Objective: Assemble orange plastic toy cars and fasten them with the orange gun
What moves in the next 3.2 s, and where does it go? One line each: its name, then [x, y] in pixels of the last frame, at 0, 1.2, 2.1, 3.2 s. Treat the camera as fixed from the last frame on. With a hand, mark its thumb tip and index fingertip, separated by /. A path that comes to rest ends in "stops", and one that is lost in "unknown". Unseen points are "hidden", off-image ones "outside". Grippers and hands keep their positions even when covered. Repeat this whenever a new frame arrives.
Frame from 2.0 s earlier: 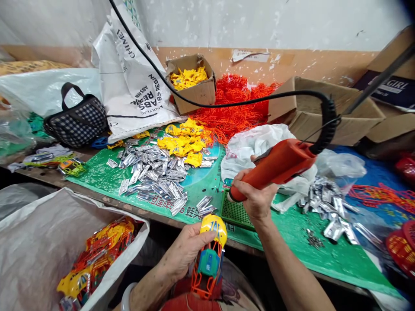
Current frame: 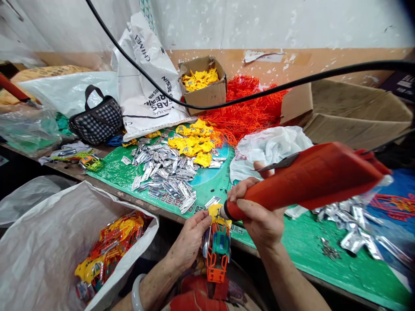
orange electric screwdriver gun: [308, 180] [309, 194] hidden [244, 150]
orange toy car with yellow hood: [218, 244] [217, 247] [183, 292] hidden
left hand: [218, 217]/[219, 219] [218, 220]/[219, 223] [185, 252]/[192, 252] [162, 209]/[166, 201]
right hand: [237, 200]/[243, 195] [233, 207]/[246, 185] [200, 259]/[219, 234] [211, 160]/[219, 159]

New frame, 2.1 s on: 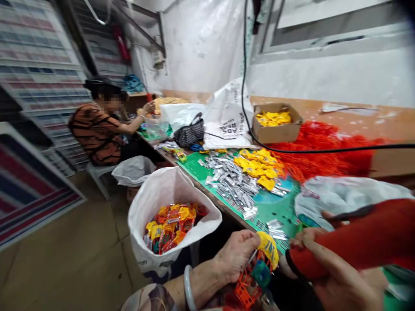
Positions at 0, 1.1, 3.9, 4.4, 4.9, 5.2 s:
orange electric screwdriver gun: [360, 239] [359, 168] outside stops
orange plastic car frame: hidden hidden [275, 216] [267, 207] [267, 210] [266, 213]
teal plastic car canopy: hidden hidden [307, 213] [295, 210] [282, 206] [286, 211]
left hand: [266, 238]/[264, 245] [236, 202]/[236, 199] [269, 204]/[274, 203] [276, 206]/[270, 199] [284, 210]/[279, 207] [282, 214]/[279, 209]
right hand: [302, 234]/[313, 229] [300, 176]/[305, 178] [312, 217]/[304, 217] [303, 210]/[304, 211] [283, 213]/[275, 211] [280, 214]/[281, 214]

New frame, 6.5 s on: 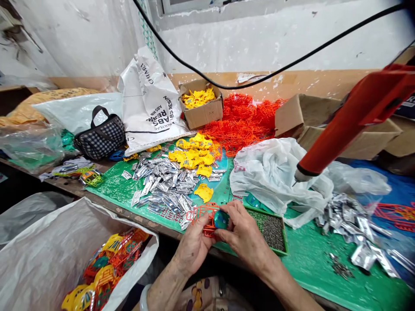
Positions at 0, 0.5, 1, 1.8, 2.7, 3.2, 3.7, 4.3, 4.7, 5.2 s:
orange electric screwdriver gun: [353, 121] [353, 121] [353, 121] [353, 121] [353, 121] [319, 133] [292, 182] [283, 188] [285, 189] [288, 192]
orange plastic car frame: [209, 220] [211, 226] [212, 229] [213, 228] [217, 235] [219, 249] [228, 262] [232, 261] stops
teal plastic car canopy: [221, 219] [225, 225] [222, 228] [216, 228] [217, 234] [219, 246] [228, 258] [232, 257] stops
left hand: [210, 212]/[217, 208] [216, 215]/[222, 213] [217, 217]/[222, 214] [222, 228]/[223, 216] [223, 236]/[221, 224] [226, 250]/[226, 242] [236, 263]/[234, 256] [237, 262]/[236, 251] [237, 261]/[236, 249] [239, 260]/[237, 248]
right hand: [224, 229]/[215, 214] [227, 234]/[219, 219] [221, 238]/[215, 217] [221, 238]/[218, 214] [300, 210]/[329, 193] [289, 141]/[294, 133] [253, 192]/[260, 178] [250, 201]/[255, 199] [251, 202]/[257, 201] [251, 203]/[257, 204]

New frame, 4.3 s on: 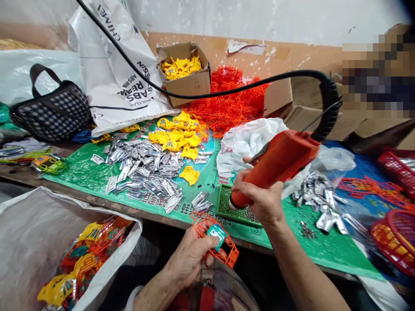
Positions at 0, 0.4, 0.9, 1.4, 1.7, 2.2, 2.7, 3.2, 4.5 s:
orange electric screwdriver gun: [276, 166] [276, 167] [280, 169] [309, 195] [300, 197] [301, 198] [315, 194] [286, 162] [317, 166]
right hand: [235, 182]/[241, 180] [236, 183]/[243, 182] [237, 184]/[243, 184] [250, 211]/[264, 168] [241, 217]/[258, 173] [232, 219]/[242, 186] [244, 210]/[259, 168] [241, 178]/[248, 176] [255, 183]/[266, 169]

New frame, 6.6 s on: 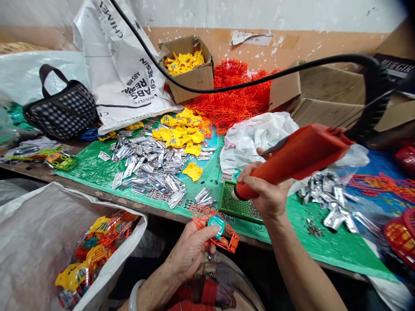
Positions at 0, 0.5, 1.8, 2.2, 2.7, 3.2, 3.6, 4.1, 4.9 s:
orange electric screwdriver gun: [295, 160] [286, 161] hidden hidden hidden hidden hidden hidden hidden
orange plastic car frame: [216, 230] [216, 231] [215, 227] [215, 229] [214, 229] [209, 247] [201, 257] [188, 250] [182, 234]
teal plastic car canopy: [217, 225] [217, 227] [216, 222] [217, 222] [216, 222] [212, 240] [203, 249] [190, 239] [183, 232]
left hand: [220, 226]/[220, 222] [221, 225]/[223, 226] [216, 219]/[219, 217] [217, 220]/[220, 218] [217, 220]/[217, 218] [215, 242]/[218, 238] [202, 247]/[206, 240] [185, 234]/[192, 228] [176, 232]/[179, 223]
right hand: [243, 176]/[250, 176] [240, 177]/[247, 177] [260, 219]/[270, 172] [252, 220]/[264, 186] [239, 231]/[245, 189] [264, 169]/[274, 160] [226, 187]/[234, 173] [209, 203]/[208, 204] [207, 203]/[203, 206]

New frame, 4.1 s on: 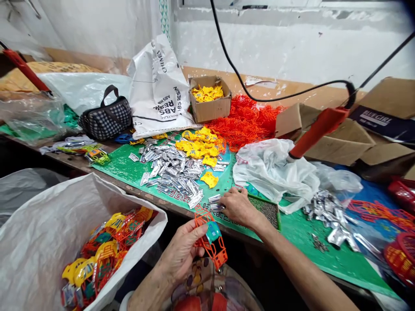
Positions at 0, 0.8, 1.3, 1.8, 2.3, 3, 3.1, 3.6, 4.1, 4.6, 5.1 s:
orange plastic car frame: [211, 240] [207, 225] [207, 225] [211, 218] [220, 216] [224, 216] [224, 216] [225, 218] [225, 220] [226, 221] [233, 219]
teal plastic car canopy: [213, 232] [208, 223] [211, 230] hidden hidden [227, 215] [227, 215] [229, 217] [229, 219] [229, 220] [232, 216]
silver plastic side panel: hidden [216, 199] [219, 217] [220, 221] [223, 224] [226, 234] [222, 237] hidden hidden hidden hidden
left hand: [210, 225]/[213, 224] [204, 221]/[203, 217] [203, 229]/[206, 222] [201, 222]/[199, 202] [224, 226]/[231, 223] [225, 237]/[230, 230] [224, 238]/[230, 232] [223, 238]/[231, 234] [226, 239]/[233, 235] [225, 240]/[234, 236] [221, 238]/[230, 237]
right hand: [224, 208]/[222, 209] [224, 206]/[220, 209] [226, 219]/[226, 219] [227, 222]/[227, 227] [234, 230]/[232, 227] [237, 234]/[233, 236] [238, 235]/[234, 237] [242, 236]/[236, 237] [242, 237]/[237, 240] [241, 238]/[233, 233] [244, 239]/[238, 232]

